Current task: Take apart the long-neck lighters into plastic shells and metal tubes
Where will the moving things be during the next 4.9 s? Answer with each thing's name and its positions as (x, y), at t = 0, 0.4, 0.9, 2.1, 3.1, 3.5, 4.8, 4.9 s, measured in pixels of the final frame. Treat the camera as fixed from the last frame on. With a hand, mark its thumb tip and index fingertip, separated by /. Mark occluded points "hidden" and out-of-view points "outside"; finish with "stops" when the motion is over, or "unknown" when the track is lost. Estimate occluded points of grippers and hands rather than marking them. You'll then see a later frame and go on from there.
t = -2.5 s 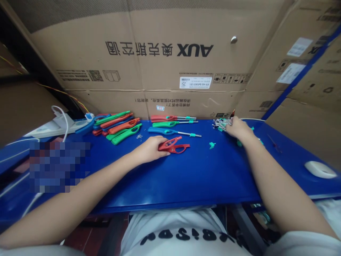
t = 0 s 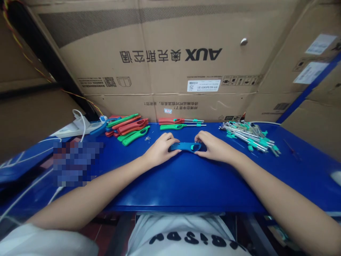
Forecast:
blue lighter shell: (184, 146) (185, 145) (185, 145) (186, 145) (183, 145) (164, 127) (171, 147) (173, 142)
metal tube with green slider: hidden (218, 141) hidden (223, 143) (222, 144) (221, 144) (195, 148) (193, 146)
left hand: (180, 150)/(180, 143) (182, 150)/(184, 143) (182, 150)/(184, 143) (181, 150)/(183, 142) (187, 152)/(186, 141) (168, 130)/(168, 127) (187, 146)/(184, 148) (182, 145)/(181, 141)
right hand: (196, 152)/(196, 145) (195, 148)/(194, 142) (193, 148)/(194, 141) (198, 149)/(196, 142) (191, 144)/(191, 146) (195, 148)/(196, 152) (189, 151)/(185, 144) (193, 148)/(186, 142)

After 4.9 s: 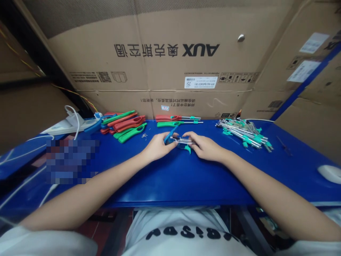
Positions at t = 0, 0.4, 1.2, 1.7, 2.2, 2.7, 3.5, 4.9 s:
blue lighter shell: (169, 139) (173, 142) (180, 146) (148, 127) (132, 117) (128, 119) stops
metal tube with green slider: (190, 142) (193, 140) (226, 124) hidden hidden hidden hidden hidden
green lighter shell: (168, 124) (168, 124) (168, 124) (169, 128) (169, 147) (171, 150) (179, 143) (172, 141)
metal tube with green slider: (192, 122) (192, 122) (192, 122) (190, 129) hidden hidden hidden (206, 140)
left hand: (179, 142)/(178, 138) (172, 150)/(172, 139) (176, 150)/(182, 141) (144, 132)/(151, 123) (127, 122)/(131, 115) (165, 139)/(166, 133) (177, 148)/(178, 140) (169, 137)/(169, 130)
right hand: (190, 145)/(183, 139) (190, 142)/(191, 142) (212, 124)/(213, 116) (185, 129)/(181, 127) (182, 152)/(181, 143) (190, 147)/(184, 147) (185, 148)/(187, 141) (190, 140)/(192, 144)

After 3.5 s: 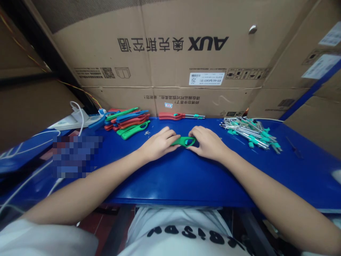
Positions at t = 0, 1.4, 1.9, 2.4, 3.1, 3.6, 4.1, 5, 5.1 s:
green lighter shell: (182, 142) (175, 139) (177, 141) (175, 139) (179, 141) (177, 143) (177, 146) (160, 125) (144, 109)
metal tube with green slider: hidden (210, 139) (198, 136) (193, 127) (208, 123) (231, 121) hidden hidden hidden
left hand: (180, 146)/(181, 139) (172, 135)/(172, 127) (174, 141)/(168, 141) (183, 138)/(181, 137) (180, 147)/(181, 133) (179, 151)/(183, 136) (179, 156)/(183, 136) (158, 130)/(156, 126) (142, 115)/(138, 113)
right hand: (188, 146)/(190, 140) (193, 139)/(195, 143) (194, 136)/(194, 140) (194, 129)/(196, 134) (206, 125)/(205, 124) (224, 121)/(229, 115) (187, 140)/(186, 143) (193, 127)/(190, 124) (190, 125)/(187, 119)

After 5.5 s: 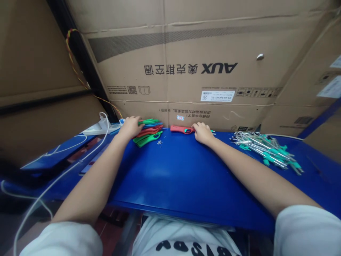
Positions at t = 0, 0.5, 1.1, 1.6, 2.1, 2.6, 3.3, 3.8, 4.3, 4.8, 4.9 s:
blue lighter shell: (151, 126) hidden hidden (152, 132) (148, 132) (148, 132) (152, 130) (157, 131) stops
green lighter shell: (148, 122) (144, 132) stops
red lighter shell: (182, 129) (190, 145) (194, 149) (194, 149) (193, 153) (193, 153) (193, 153) (194, 154) (194, 154) (196, 150) (196, 150)
metal tube with green slider: (205, 131) hidden hidden hidden hidden hidden hidden hidden (235, 159) (224, 145) (224, 145)
small green trigger: hidden (195, 146) (199, 149) (199, 150) (199, 154) (199, 154) (199, 154) (200, 155) (200, 156) (201, 150) (201, 150)
green plastic shell: (149, 139) (149, 139) (149, 139) (149, 139) (149, 139) (152, 141) (159, 136) (164, 138) stops
left hand: (143, 124)/(142, 120) (162, 132)/(162, 126) (154, 134)/(154, 133) (157, 133)/(152, 132) (187, 153)/(188, 145) (171, 147)/(162, 139) (175, 142)/(169, 133) (177, 147)/(177, 142) (190, 158)/(191, 151) (190, 155)/(197, 148) (190, 156)/(199, 150)
right hand: (196, 132)/(192, 128) (208, 151)/(205, 150) (212, 156)/(209, 154) (206, 156)/(204, 149) (202, 158)/(199, 153) (202, 158)/(200, 153) (202, 159)/(201, 154) (201, 161)/(202, 152) (198, 163)/(201, 155) (199, 153)/(201, 147) (199, 153)/(201, 148)

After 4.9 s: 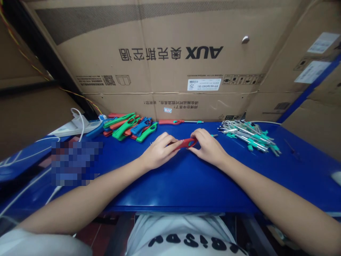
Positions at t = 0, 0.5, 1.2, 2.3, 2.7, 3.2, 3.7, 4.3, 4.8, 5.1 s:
red lighter shell: (183, 144) (183, 143) (181, 144) (180, 144) (173, 141) (178, 145) (169, 141) (174, 142) (181, 143) (178, 146)
metal tube with green slider: (211, 136) (210, 134) (210, 136) (209, 141) (209, 143) (199, 139) (221, 117) (201, 136) (237, 124) hidden
small green trigger: (190, 143) (189, 142) (189, 143) (182, 145) (187, 145) (194, 145) (201, 145) hidden hidden hidden
left hand: (178, 149)/(187, 142) (178, 149)/(186, 142) (178, 149)/(186, 142) (183, 151)/(184, 141) (170, 130)/(168, 125) (180, 150)/(176, 148) (169, 135)/(167, 136) (178, 146)/(175, 136) (177, 148)/(180, 136) (177, 153)/(178, 140)
right hand: (188, 146)/(189, 141) (189, 145)/(189, 139) (188, 146)/(189, 141) (192, 140)/(189, 142) (194, 141)/(195, 146) (193, 138)/(194, 142) (218, 115)/(220, 124) (196, 140)/(199, 136) (236, 123)/(238, 122) (228, 122)/(234, 119)

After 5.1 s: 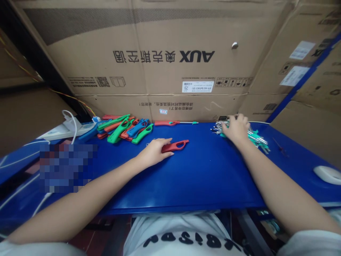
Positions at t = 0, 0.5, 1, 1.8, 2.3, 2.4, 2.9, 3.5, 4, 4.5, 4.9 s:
red lighter shell: (174, 146) (129, 117) (117, 117) (122, 122) stops
red long-neck lighter: (168, 123) (168, 123) (177, 141) (179, 148) (179, 144) (178, 143) (178, 144) (179, 141) (178, 143) stops
left hand: (173, 153)/(173, 141) (126, 123)/(127, 116) (119, 123)/(117, 118) (146, 124)/(147, 120) (172, 148)/(171, 141) (172, 146)/(171, 139) (173, 148)/(172, 141) (171, 146)/(170, 139) (179, 150)/(179, 140) (173, 140)/(172, 135) (164, 130)/(164, 127)
right hand: (221, 122)/(227, 119) (186, 127)/(182, 123) (208, 146)/(200, 144) (186, 154)/(187, 149) (186, 152)/(187, 144) (186, 148)/(187, 142) (187, 147)/(187, 142) (195, 141)/(193, 140) (187, 140)/(187, 145) (187, 143)/(188, 148) (189, 143)/(191, 148)

